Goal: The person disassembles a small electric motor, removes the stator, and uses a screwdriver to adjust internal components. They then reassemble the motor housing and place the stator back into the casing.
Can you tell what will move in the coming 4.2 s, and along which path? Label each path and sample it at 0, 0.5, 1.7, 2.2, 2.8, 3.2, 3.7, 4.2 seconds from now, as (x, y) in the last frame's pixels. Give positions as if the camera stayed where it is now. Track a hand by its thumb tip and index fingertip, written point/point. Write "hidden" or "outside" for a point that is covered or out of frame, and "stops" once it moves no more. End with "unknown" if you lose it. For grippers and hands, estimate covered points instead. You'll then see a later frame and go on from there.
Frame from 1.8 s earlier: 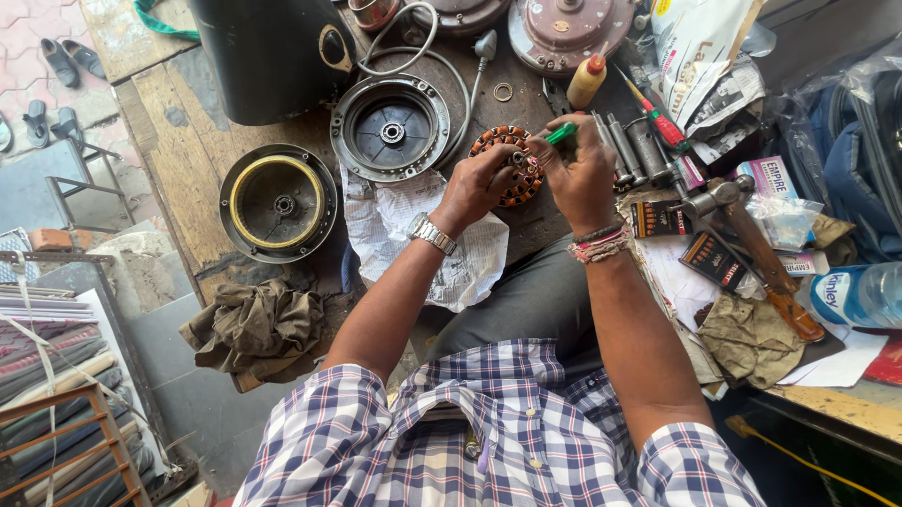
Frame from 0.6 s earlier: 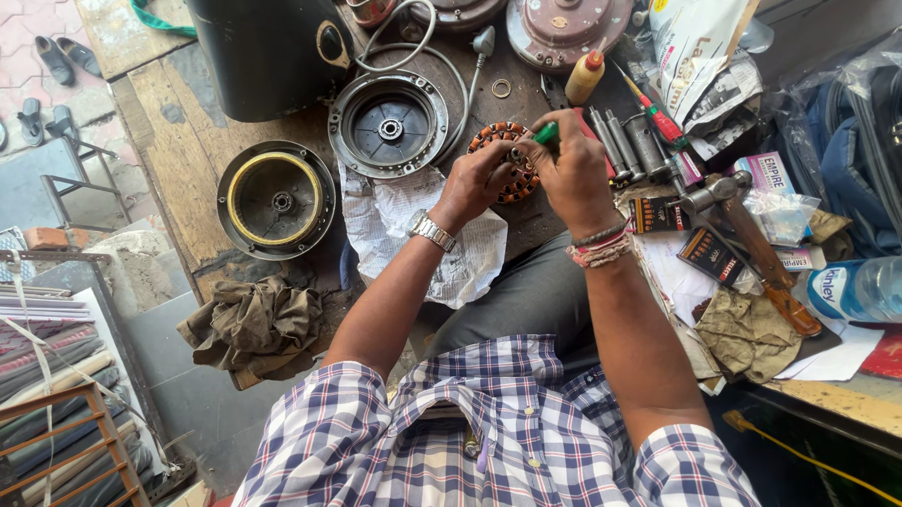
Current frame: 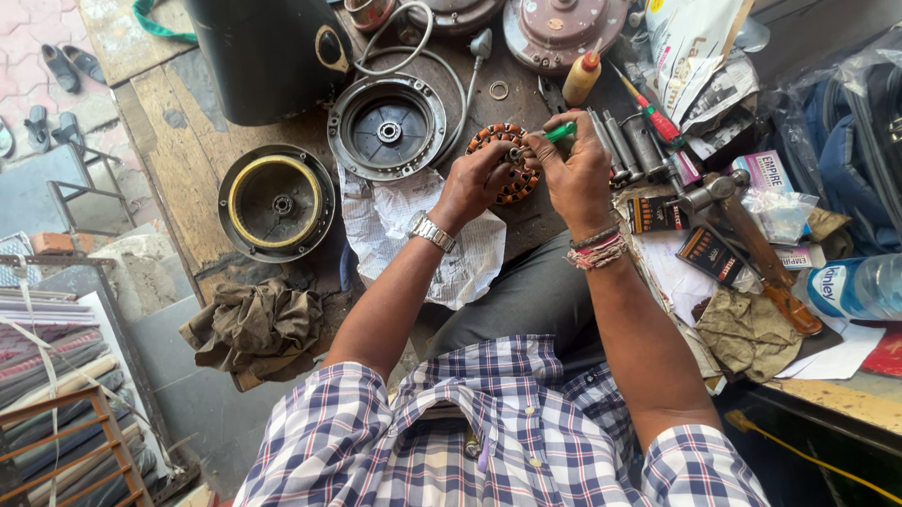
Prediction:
green-handled screwdriver: (554, 135) (557, 132) (563, 136) (568, 134) (562, 129) (557, 131) (563, 140) (568, 151)
left hand: (513, 167)/(513, 149) (513, 168)/(514, 147) (511, 169)/(511, 149) (512, 169)/(512, 150) (511, 169)/(511, 151) (509, 170)/(509, 152) (513, 167)/(514, 146) (507, 143)/(507, 118)
right hand: (530, 136)/(546, 129) (537, 127)/(550, 125) (543, 130)/(558, 126) (552, 123)/(567, 126) (556, 119)/(562, 118) (548, 124)/(554, 120) (563, 127)/(566, 115) (547, 145)/(563, 144)

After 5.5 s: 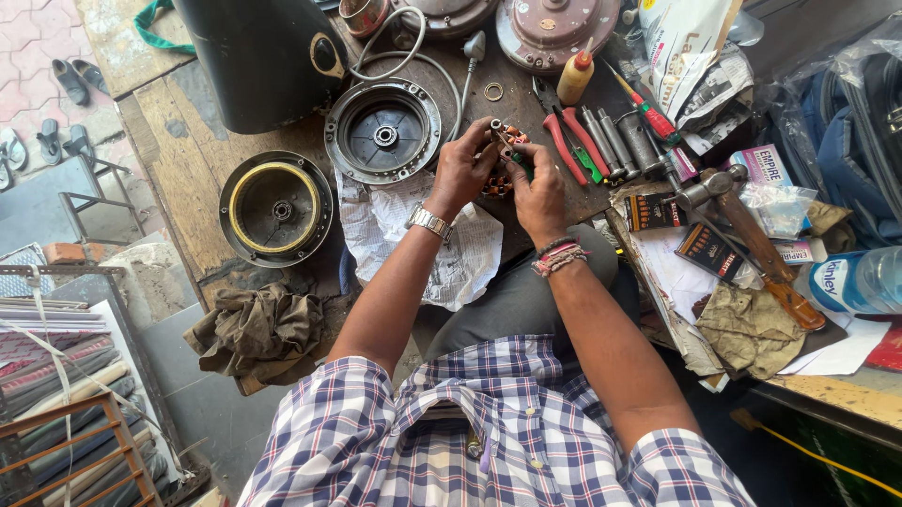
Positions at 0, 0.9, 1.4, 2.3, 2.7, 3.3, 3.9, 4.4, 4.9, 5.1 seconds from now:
green-handled screwdriver: (513, 154) (497, 174) (561, 161) (564, 147) (539, 148) (557, 134) (559, 138) (589, 140) (534, 171) (531, 169)
left hand: (501, 145)/(497, 116) (500, 147)/(498, 121) (510, 155)/(510, 137) (519, 163)/(522, 143) (519, 163)/(523, 141) (521, 165)/(523, 142) (520, 166)/(520, 145) (516, 164)/(517, 142) (503, 145)/(500, 136) (510, 143)/(505, 133)
right hand: (508, 160)/(517, 146) (489, 181)/(504, 167) (542, 154)/(557, 152) (552, 143)/(562, 137) (520, 147)/(536, 135) (545, 128)/(558, 124) (563, 118)/(555, 119) (593, 125)/(584, 125) (528, 173)/(519, 140) (521, 171)/(514, 150)

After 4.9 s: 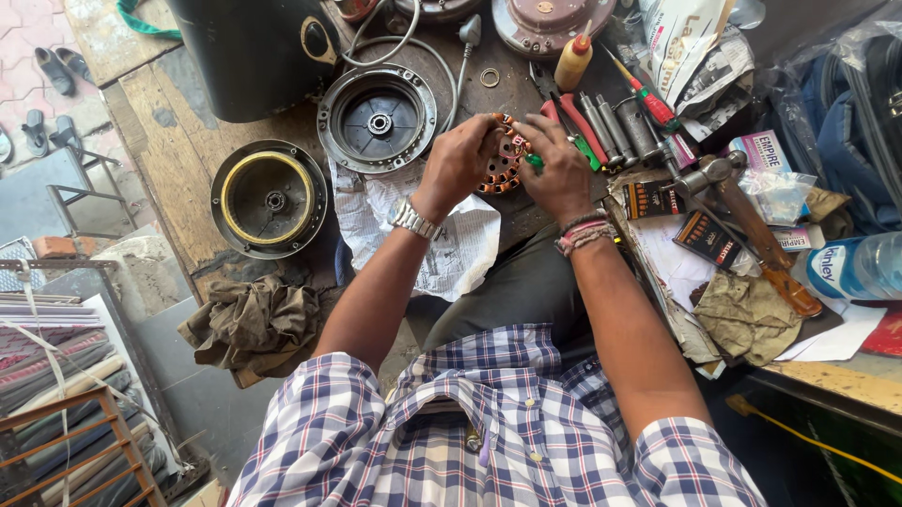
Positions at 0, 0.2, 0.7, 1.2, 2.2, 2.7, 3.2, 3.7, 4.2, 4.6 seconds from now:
green-handled screwdriver: (531, 159) (528, 157) (512, 169) (508, 164) (536, 157) (521, 157) (511, 165) (527, 156) (533, 158) (529, 152)
left hand: (500, 133)/(496, 123) (507, 131)/(501, 121) (512, 139)/(507, 128) (507, 154)/(511, 141) (516, 123)/(518, 114) (519, 118)/(520, 108) (518, 131)/(514, 123) (519, 130)/(517, 118) (518, 133)/(516, 123) (518, 134)/(516, 125)
right hand: (525, 161)/(516, 127) (518, 159)/(511, 138) (507, 173)/(509, 153) (503, 163)/(512, 144) (515, 158)/(517, 146) (503, 162)/(512, 146) (497, 170)/(512, 154) (501, 159)/(506, 148) (508, 160)/(516, 146) (500, 159)/(505, 146)

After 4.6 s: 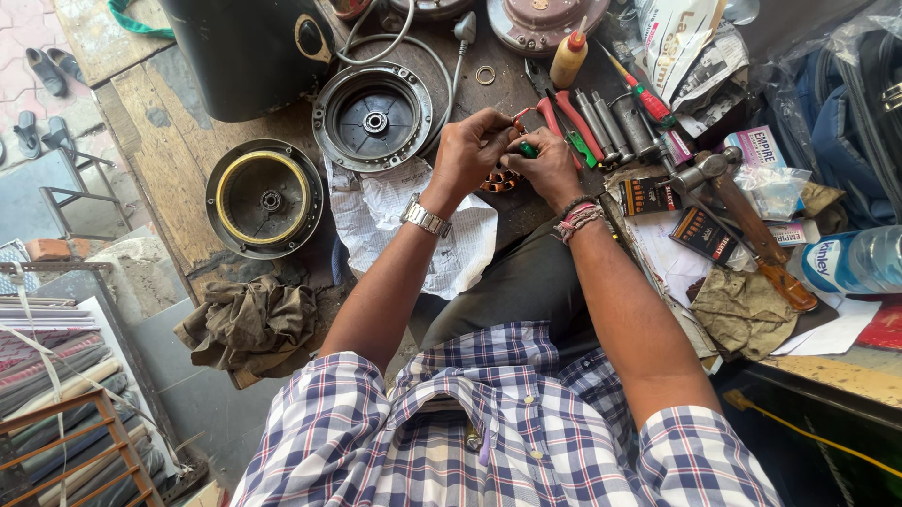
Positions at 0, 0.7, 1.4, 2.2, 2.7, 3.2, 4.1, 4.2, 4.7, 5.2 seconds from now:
green-handled screwdriver: (526, 149) (522, 162) (518, 158) (587, 142) (577, 150) (572, 142) (567, 139) (561, 139) (564, 136) (567, 132)
left hand: (514, 132)/(512, 123) (512, 131)/(510, 123) (518, 121)/(509, 120) (491, 103)/(495, 90) (467, 206)/(469, 198) outside (438, 207)/(440, 182) (419, 239)/(412, 240) (523, 141)/(498, 134) (455, 94)/(475, 124)
right hand: (496, 157)/(501, 144) (504, 164)/(510, 152) (501, 154)/(507, 148) (582, 134)/(588, 129) (568, 146)/(568, 136) (565, 140)/(565, 131) (557, 143)/(560, 129) (551, 142)/(557, 127) (545, 146)/(558, 127) (566, 146)/(528, 129)

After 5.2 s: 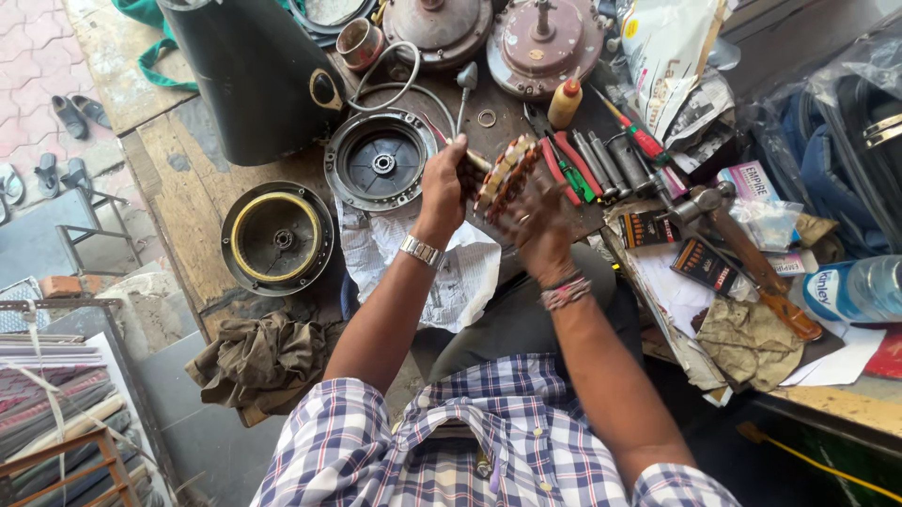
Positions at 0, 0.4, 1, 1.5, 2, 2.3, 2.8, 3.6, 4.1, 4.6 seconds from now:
copper-wound stator with shaft: (507, 177) (513, 199) (547, 190) (551, 187) (556, 185) (528, 191) (518, 194) (524, 194) stops
round reddish motor cover with grey interior: (382, 161) (382, 161) (382, 161) (382, 161) (382, 161) (380, 160) (400, 122) (450, 118) (479, 133) (496, 147)
left hand: (459, 134)/(478, 162) (485, 139)/(490, 167) (525, 219)/(525, 180) (524, 220)/(520, 178) (376, 199)/(385, 204) (366, 187)/(373, 189) (384, 179)/(383, 173) (434, 173)/(427, 173) (454, 189)/(448, 185) (452, 189)/(446, 182)
right hand: (566, 181)/(529, 165) (563, 183)/(511, 177) (600, 174)/(540, 152) (604, 171)/(539, 164) (614, 179)/(543, 144) (586, 179)/(528, 157) (513, 215)/(561, 153) (478, 219)/(559, 163) (480, 217)/(561, 161) (527, 191)/(561, 156)

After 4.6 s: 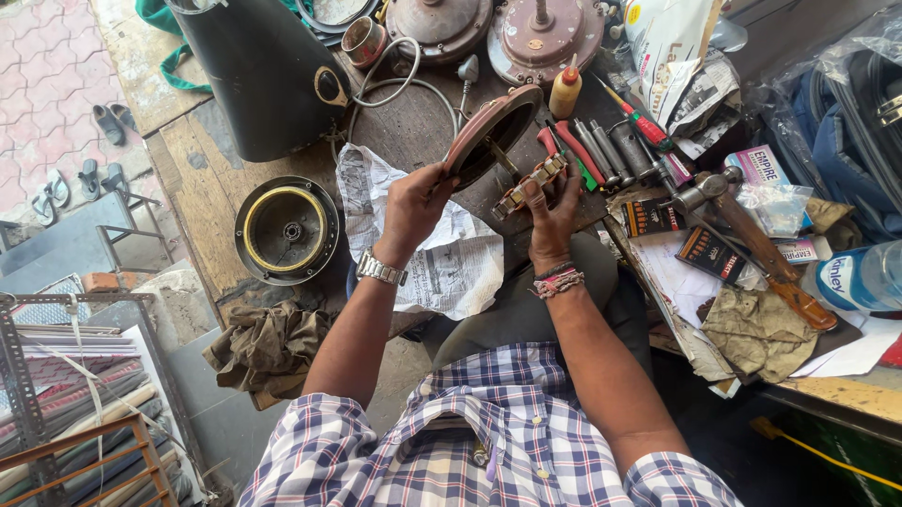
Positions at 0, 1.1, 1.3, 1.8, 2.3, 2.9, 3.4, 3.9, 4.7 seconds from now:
round reddish motor cover with grey interior: (492, 137) (536, 160) (536, 163) (537, 167) (537, 167) (518, 169) (493, 173) (489, 173) (497, 174)
left hand: (455, 181)/(450, 175) (472, 194)/(477, 173) (451, 191)/(454, 165) (460, 167)/(505, 183) (475, 172)/(505, 179) (472, 176)/(481, 167) (469, 176)/(466, 161) stops
right hand: (528, 182)/(566, 146) (597, 166)/(527, 147) (598, 168)/(532, 145) (595, 166)/(545, 144) (596, 164)/(548, 136) (578, 165)/(536, 137) (525, 175)/(533, 159) (525, 177)/(529, 158) (522, 177)/(537, 162)

